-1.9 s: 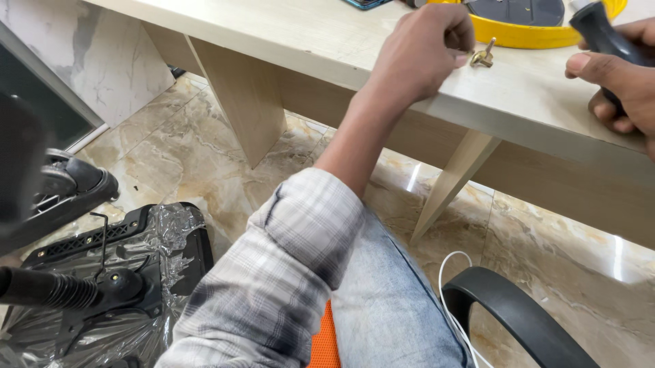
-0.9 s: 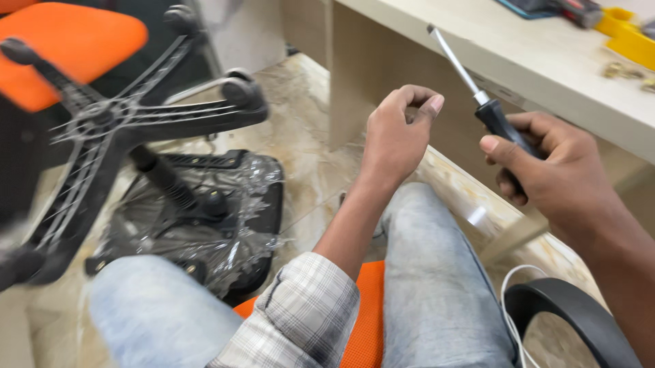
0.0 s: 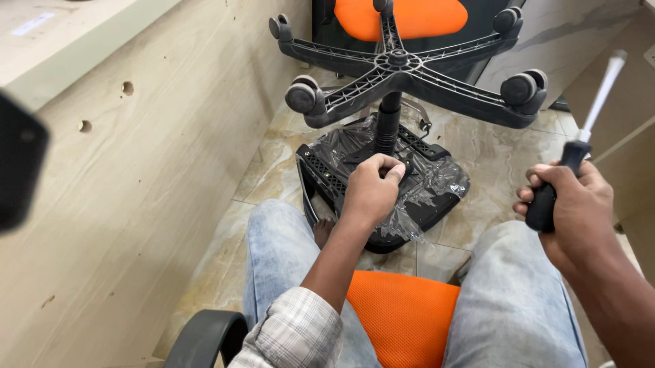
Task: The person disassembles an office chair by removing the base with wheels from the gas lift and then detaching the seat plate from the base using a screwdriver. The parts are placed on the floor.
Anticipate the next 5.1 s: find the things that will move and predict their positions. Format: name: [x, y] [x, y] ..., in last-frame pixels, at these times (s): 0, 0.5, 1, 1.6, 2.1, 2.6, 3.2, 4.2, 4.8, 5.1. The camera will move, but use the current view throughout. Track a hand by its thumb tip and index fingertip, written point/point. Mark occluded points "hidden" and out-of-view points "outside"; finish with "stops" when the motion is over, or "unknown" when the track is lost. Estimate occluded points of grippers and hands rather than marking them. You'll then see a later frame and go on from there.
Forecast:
black-handled flathead screwdriver: [576, 151] [609, 161] [602, 176] [558, 137] [611, 145] outside outside outside hidden hidden
black wheeled chair base with gas lift and seat plate: [392, 92] [393, 99] [391, 117] [370, 121] [355, 119] [369, 112] [373, 106] [365, 104] [354, 112] [347, 115]
left hand: [400, 167]/[398, 169] [375, 115]/[360, 81] [345, 172]/[329, 144] [351, 190]/[323, 171] [348, 197]/[316, 179] [370, 193]/[347, 151] [377, 185]/[376, 133] [379, 185]/[372, 133] [363, 195]/[356, 144] [355, 204]/[347, 152]
right hand: [540, 168]/[549, 166] [575, 160]/[566, 167] [563, 176]/[562, 178] [531, 147]/[517, 146] [590, 147]/[583, 157] unknown

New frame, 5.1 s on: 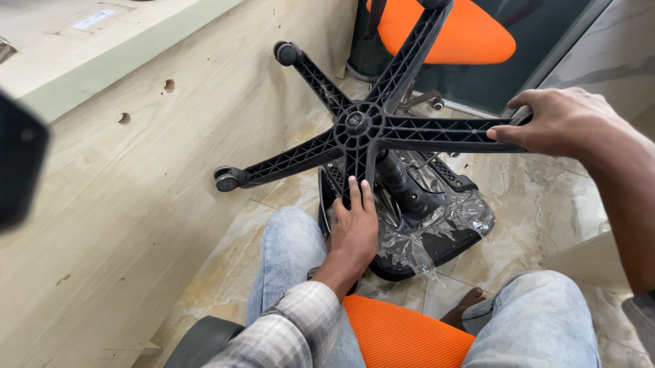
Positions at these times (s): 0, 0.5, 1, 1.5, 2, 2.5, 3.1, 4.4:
black wheeled chair base with gas lift and seat plate: [368, 141] [373, 159] [389, 164] [381, 168] [407, 147] [417, 153] [424, 165] [532, 135]
left hand: [362, 234]/[362, 181] [393, 199]/[367, 166] [418, 140]/[386, 99] [404, 137]/[378, 104] [444, 99]/[406, 52] [462, 107]/[418, 57] [472, 115]/[423, 66] [380, 17]/[390, 48]
right hand: [491, 135]/[516, 110] [516, 186]/[541, 163] [524, 199]/[551, 192] [589, 223]/[562, 222] [461, 189]/[423, 196] [463, 163]/[432, 161] [451, 171]/[438, 166] [582, 108]/[558, 123]

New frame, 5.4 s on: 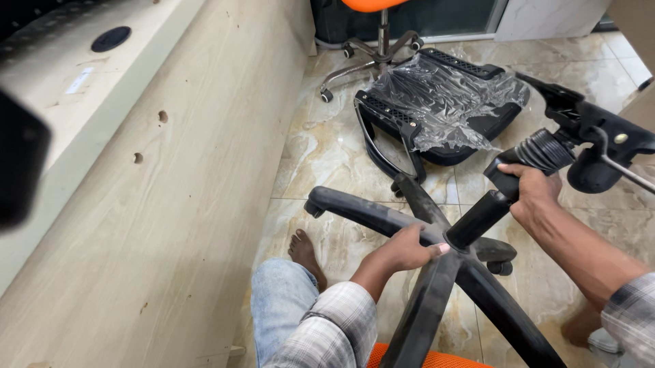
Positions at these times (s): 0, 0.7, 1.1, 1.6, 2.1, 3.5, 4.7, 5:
black wheeled chair base with gas lift and seat plate: [481, 217] [502, 206] [488, 237] [478, 241] [462, 240] [455, 243] [451, 240] [453, 237]
left hand: [450, 249]/[424, 225] [399, 256]/[395, 239] [453, 189]/[459, 206] [460, 219]/[449, 214] [439, 218]/[429, 213] [432, 216]/[424, 213] [404, 225]/[415, 229] [438, 241]/[441, 241]
right hand: [505, 167]/[528, 155] [522, 168]/[543, 156] [489, 217]/[494, 207] [474, 248]/[476, 240] [458, 246]/[468, 240] [529, 229]/[534, 234] [527, 260]/[516, 260] [491, 249]/[482, 248]

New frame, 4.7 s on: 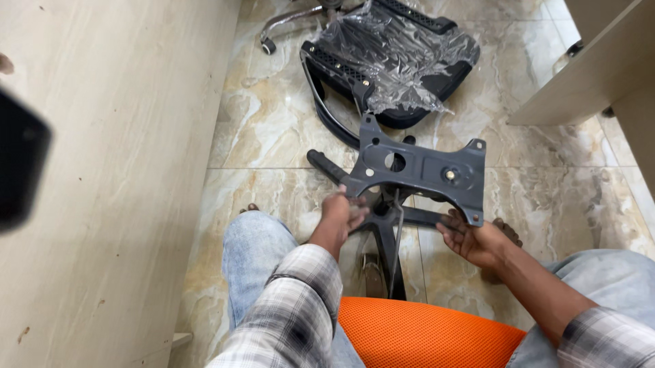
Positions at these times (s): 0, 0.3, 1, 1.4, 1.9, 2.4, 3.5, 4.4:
left hand: [345, 187]/[356, 190] [379, 200]/[382, 198] [381, 186]/[386, 192] [381, 188]/[385, 190] [387, 190]/[390, 193] [381, 190]/[383, 192] [393, 199]/[390, 193] [349, 206]/[351, 205]
right hand: [459, 212]/[450, 213] [428, 204]/[420, 203] [401, 203]/[401, 205] [404, 200]/[401, 204] [404, 196]/[400, 200] [412, 190]/[405, 189] [404, 214]/[405, 214] [499, 231]/[485, 221]

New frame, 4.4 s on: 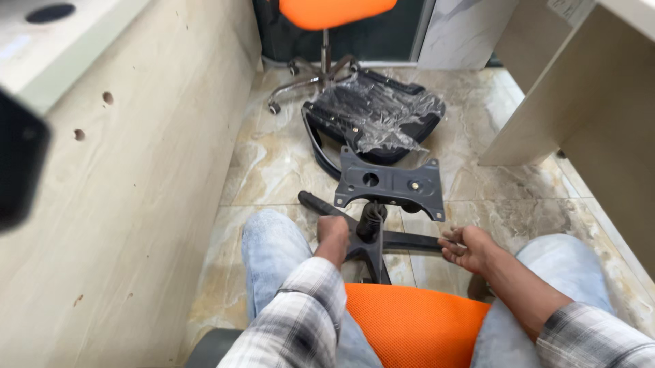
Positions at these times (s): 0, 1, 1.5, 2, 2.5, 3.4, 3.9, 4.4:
black wheeled chair base with gas lift and seat plate: [372, 218] [376, 203] [367, 203] [372, 206] [372, 207] [373, 207] [374, 204] [382, 217]
left hand: [340, 216]/[342, 218] [351, 176]/[343, 168] [352, 182]/[339, 176] [353, 181]/[343, 176] [352, 186]/[339, 183] [355, 184]/[343, 182] [357, 181]/[343, 178] [353, 174]/[331, 172]
right hand: [456, 230]/[447, 226] [421, 194]/[417, 205] [421, 180]/[423, 191] [425, 192]/[420, 201] [426, 188]/[421, 200] [390, 200]/[380, 178] [374, 141]/[380, 131] [384, 170]/[396, 177]

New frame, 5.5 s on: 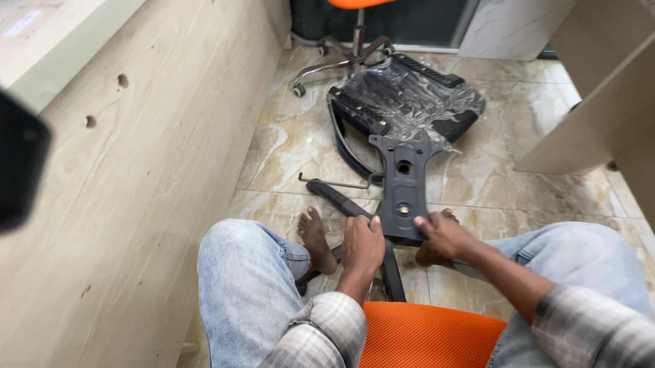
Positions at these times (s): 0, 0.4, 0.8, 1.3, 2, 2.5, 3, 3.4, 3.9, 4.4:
black wheeled chair base with gas lift and seat plate: [394, 220] [389, 203] [389, 203] [389, 203] [389, 203] [382, 183] [382, 169] stops
black plastic-wrapped chair seat with armrests: [405, 104] [405, 104] [405, 104] [405, 104] [405, 104] [405, 104] [405, 104] [405, 104] [392, 109] [397, 100]
left hand: [375, 219]/[369, 225] [435, 260]/[421, 246] [479, 263]/[473, 266] [485, 238]/[468, 245] [430, 192]/[407, 190] [398, 153]/[390, 154] [391, 126]/[386, 123] [374, 112]/[363, 110] [356, 127]/[344, 143] [362, 103]/[367, 118]
right hand: [417, 216]/[429, 221] [478, 227]/[468, 239] [578, 251]/[552, 249] [570, 231]/[548, 232] [487, 171]/[473, 177] [475, 127]/[462, 135] [474, 125]/[465, 131] [454, 130]/[452, 137] [427, 134]/[428, 151] [424, 112]/[418, 118]

